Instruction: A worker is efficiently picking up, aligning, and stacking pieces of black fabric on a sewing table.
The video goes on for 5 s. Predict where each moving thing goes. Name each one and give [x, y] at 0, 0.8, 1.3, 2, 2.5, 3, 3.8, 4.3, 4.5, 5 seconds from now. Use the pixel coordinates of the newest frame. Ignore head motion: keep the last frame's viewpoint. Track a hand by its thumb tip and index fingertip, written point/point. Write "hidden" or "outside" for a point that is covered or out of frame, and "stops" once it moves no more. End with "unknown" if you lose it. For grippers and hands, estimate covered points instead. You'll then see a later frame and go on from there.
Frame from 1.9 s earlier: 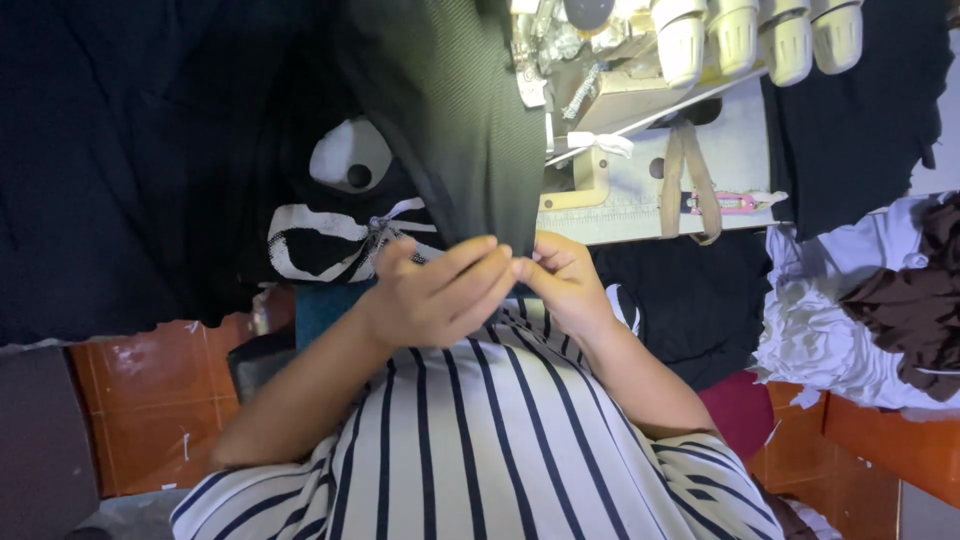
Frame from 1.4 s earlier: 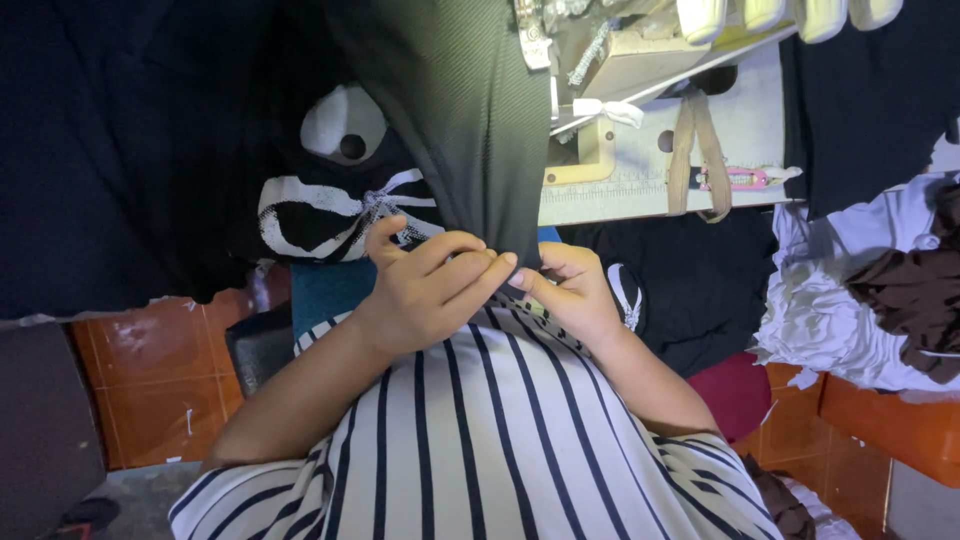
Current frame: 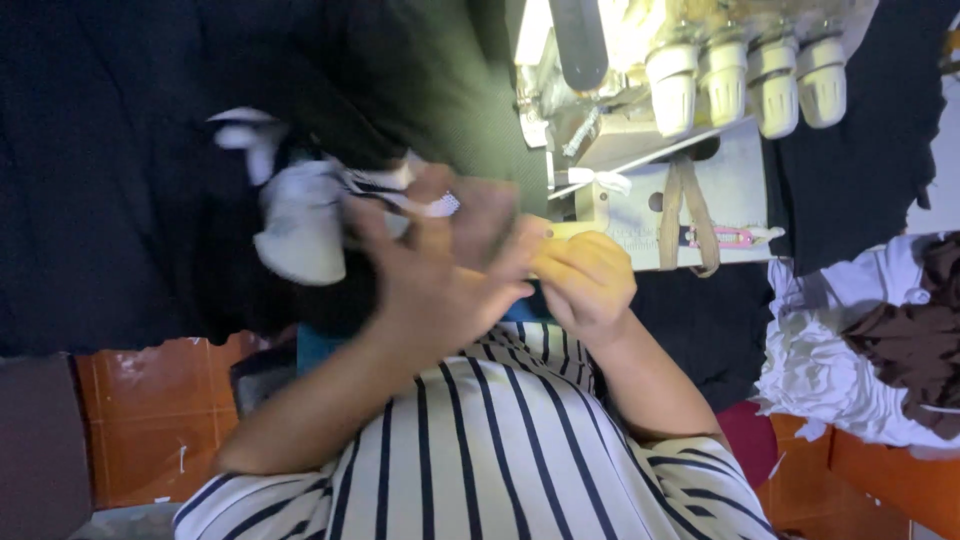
black shirt with white print: [382, 150] [347, 145] [377, 272] [747, 319] [666, 345] [709, 334] stops
black shirt with white print: hidden hidden hidden hidden hidden [118, 153] [194, 338] [339, 248] [306, 266] [429, 232]
left hand: [508, 260]/[466, 198] [441, 198]/[440, 170] [417, 288]/[436, 274] [725, 317]/[779, 258] [412, 291]/[423, 291] outside/[15, 27] outside outside outside [455, 59]/[443, 33]
right hand: [538, 268]/[521, 258] [510, 236]/[520, 206] [426, 402]/[408, 411] [882, 438]/[899, 475] [595, 395]/[596, 374] [505, 351]/[487, 324] [380, 348]/[360, 354] [674, 304]/[687, 281] [605, 394]/[608, 382] [559, 329]/[558, 336]

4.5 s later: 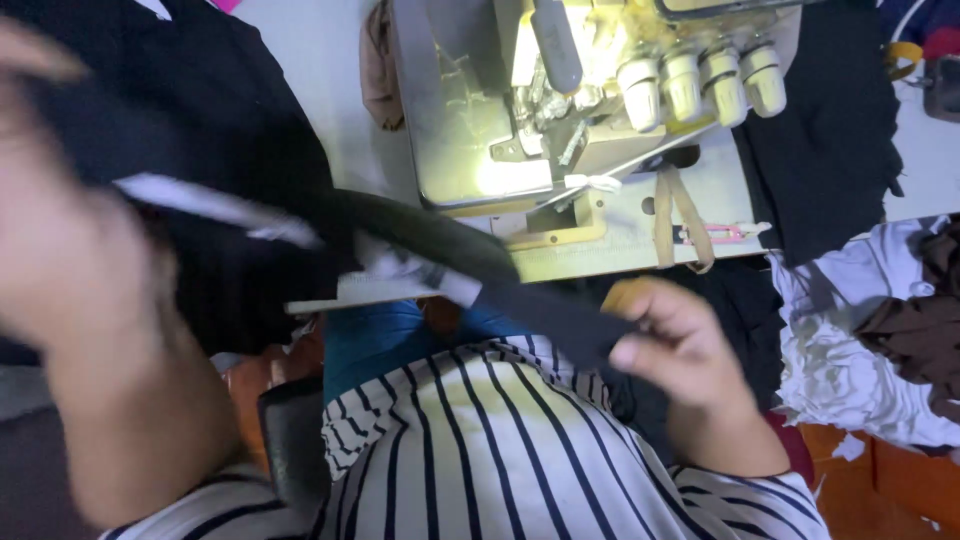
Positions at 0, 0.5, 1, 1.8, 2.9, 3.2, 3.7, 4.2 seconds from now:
black shirt with white print: [360, 240] [450, 233] [469, 213] [455, 191] [455, 191] [455, 191] [455, 191] [387, 198]
small black fabric piece: hidden hidden hidden [819, 138] [545, 310] [482, 201] [472, 202] [480, 210]
left hand: outside/[78, 96] [466, 88]/[456, 67] [479, 79]/[473, 71] [414, 134]/[402, 125] [546, 283]/[576, 256] [487, 109]/[474, 84] [472, 110]/[457, 76] [512, 193]/[492, 121]
right hand: [616, 349]/[617, 340] [571, 318]/[572, 327] [591, 333]/[601, 337] [790, 179]/[788, 181] [572, 328]/[567, 329] [515, 237]/[546, 253] [511, 249]/[514, 256] [532, 266]/[560, 285]

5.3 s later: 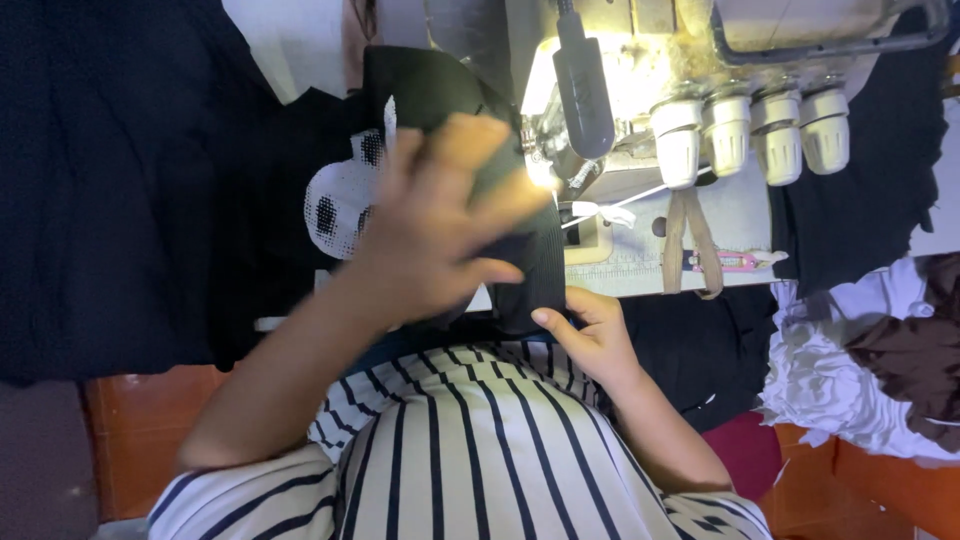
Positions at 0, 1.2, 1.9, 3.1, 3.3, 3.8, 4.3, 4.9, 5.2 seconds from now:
black shirt with white print: [375, 210] [376, 194] [383, 188] [346, 178] [341, 188] [366, 194] [357, 199] [353, 200] [368, 205]
small black fabric piece: [502, 240] [483, 246] [487, 195] [462, 191] [463, 201] [478, 195] [461, 177] [469, 193] [477, 213]
left hand: [523, 271]/[544, 194] [442, 277]/[458, 264] [534, 283]/[527, 301] [452, 253]/[450, 227] [445, 240]/[445, 216] [513, 312]/[497, 345] [520, 271]/[521, 312] [454, 272]/[509, 278] [493, 346]/[525, 335]
right hand: [539, 311]/[544, 321] [520, 342]/[507, 344] [532, 292]/[532, 313] [502, 327]/[504, 321] [500, 288]/[513, 275] [513, 329]/[517, 338] [520, 300]/[520, 319] [514, 284]/[504, 294] [520, 306]/[501, 316]

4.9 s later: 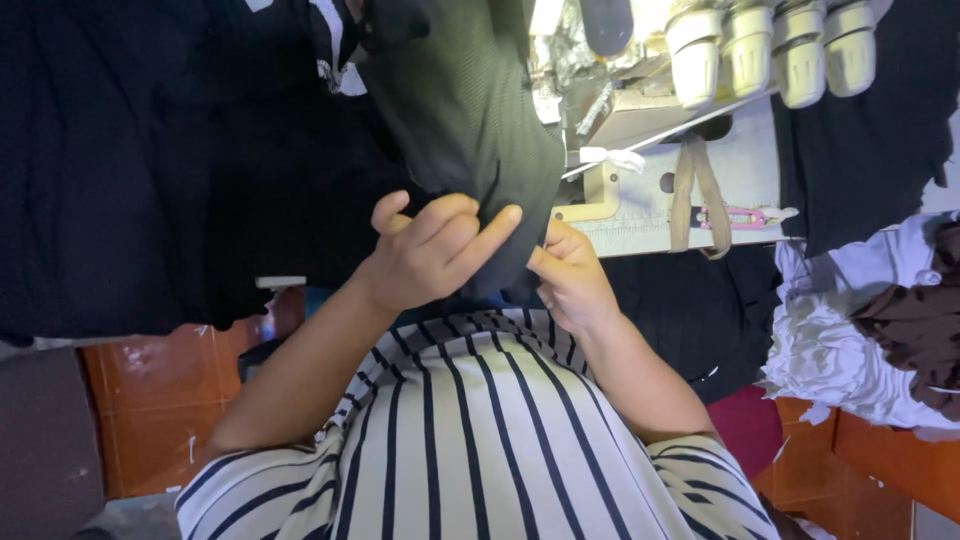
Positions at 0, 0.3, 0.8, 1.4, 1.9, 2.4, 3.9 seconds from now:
black shirt with white print: [353, 143] [368, 147] [374, 162] [372, 154] [372, 156] [360, 139] [375, 220]
small black fabric piece: [473, 135] [481, 156] [487, 172] [488, 163] [484, 155] [465, 97] hidden
left hand: [457, 216]/[514, 222] [499, 288]/[531, 276] [497, 297]/[518, 307] [497, 297]/[510, 316] [378, 240]/[355, 210] [529, 189]/[535, 186] [376, 303]/[376, 300]
right hand: [519, 234]/[508, 245] [525, 258]/[505, 270] [518, 323]/[526, 340] [528, 317]/[509, 323] [529, 329]/[514, 320] [557, 225]/[537, 216] [346, 315]/[319, 293]

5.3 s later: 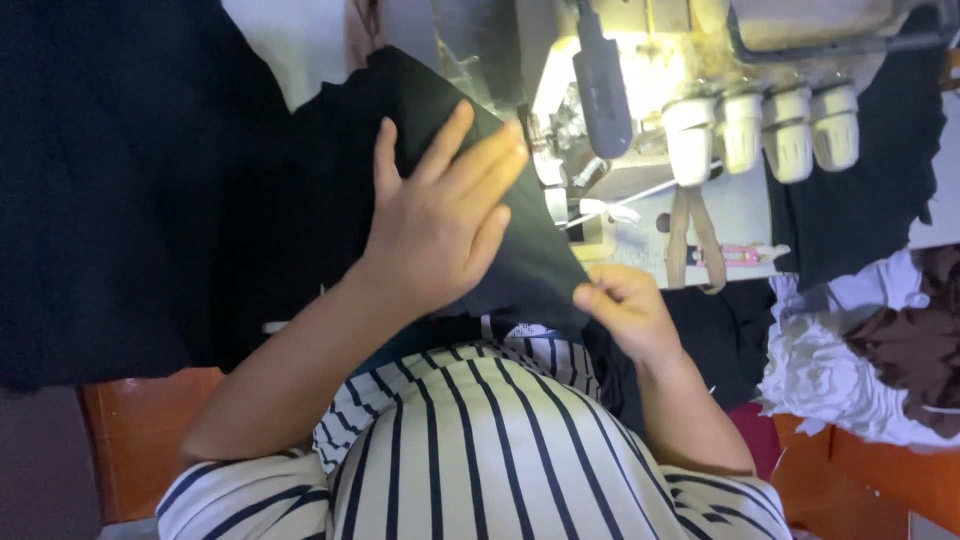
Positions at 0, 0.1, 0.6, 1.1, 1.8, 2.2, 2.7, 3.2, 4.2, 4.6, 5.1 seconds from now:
black shirt with white print: [398, 218] [408, 212] [439, 231] [422, 227] [422, 227] [422, 227] [422, 227] [362, 223] [389, 214] [381, 217] [337, 196]
small black fabric piece: hidden hidden hidden [869, 145] [671, 302] [543, 402] [479, 237] [494, 255] [513, 242] [508, 244] [477, 229]
left hand: [502, 206]/[525, 154] [510, 189]/[532, 128] [502, 218]/[513, 167] [492, 290]/[507, 285] [706, 289]/[704, 274] [534, 375]/[571, 340] [473, 162]/[464, 126] [486, 179]/[486, 186] [548, 288]/[560, 196] [512, 271]/[519, 185] [148, 81]/[150, 35]
right hand: [577, 291]/[578, 305] [579, 272]/[570, 268] [631, 247]/[632, 236] [852, 202]/[844, 196] [652, 393]/[668, 372] [590, 371]/[573, 366] [503, 291]/[521, 308] [528, 280]/[557, 257] [559, 289]/[567, 305] [563, 310]/[587, 331] [496, 347]/[489, 333]

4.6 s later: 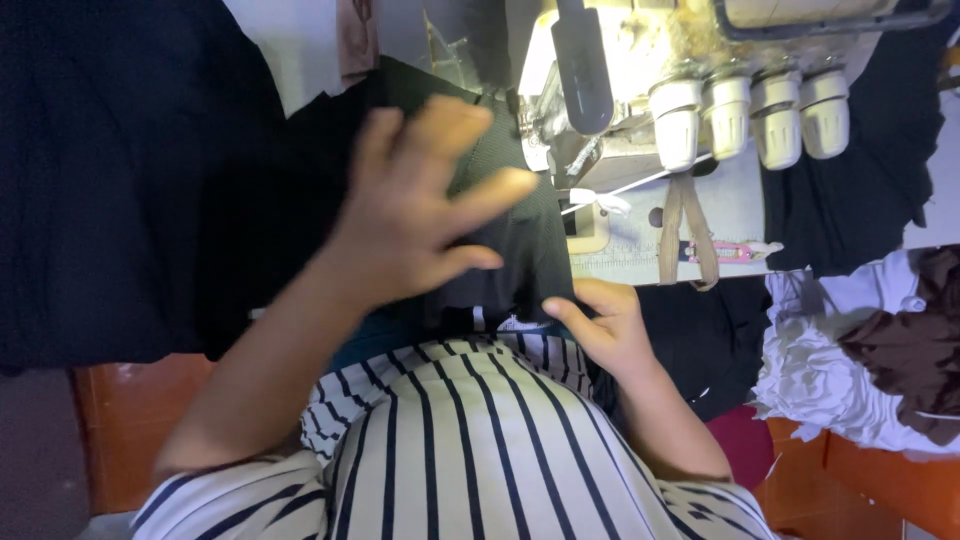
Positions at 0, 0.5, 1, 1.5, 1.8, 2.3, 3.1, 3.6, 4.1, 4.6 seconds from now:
black shirt with white print: [367, 202] [323, 181] [351, 181] [372, 186] [373, 187] [368, 188] [358, 190] [364, 197] stops
small black fabric piece: [495, 233] [465, 218] [485, 222] [499, 220] [500, 197] [482, 168] [467, 179] [477, 192] [471, 180] [465, 160]
left hand: [497, 259]/[505, 172] [129, 56]/[129, 8] [447, 263]/[463, 262] [506, 342]/[495, 368] [501, 290]/[504, 334] [519, 240]/[517, 258] [374, 194]/[355, 190] [440, 205]/[451, 214] [503, 299]/[494, 333] [513, 255]/[526, 281]
right hand: [550, 301]/[574, 323] [482, 338]/[475, 323] [503, 349]/[495, 343] [515, 345]/[515, 357] [527, 294]/[528, 311] [537, 265]/[536, 284] [503, 319]/[501, 312] [506, 282]/[498, 283] [513, 305]/[517, 319] [525, 277]/[526, 305]

